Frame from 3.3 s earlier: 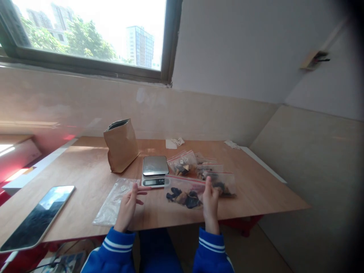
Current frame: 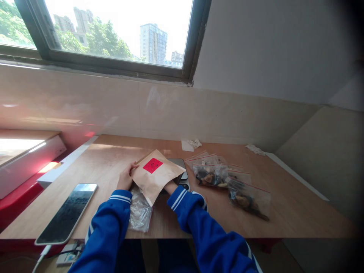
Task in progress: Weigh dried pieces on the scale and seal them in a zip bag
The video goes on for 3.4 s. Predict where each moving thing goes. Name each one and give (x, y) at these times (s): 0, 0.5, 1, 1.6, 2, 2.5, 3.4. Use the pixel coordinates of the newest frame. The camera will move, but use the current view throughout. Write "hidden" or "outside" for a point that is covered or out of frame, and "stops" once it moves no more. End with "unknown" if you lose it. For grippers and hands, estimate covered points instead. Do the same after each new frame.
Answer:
brown paper pouch with red label: (155, 174) (155, 175) (152, 172) (151, 164) (151, 162) (144, 150) (143, 150)
handful of dark dried pieces: hidden hidden hidden hidden (164, 155) (174, 167) (169, 166)

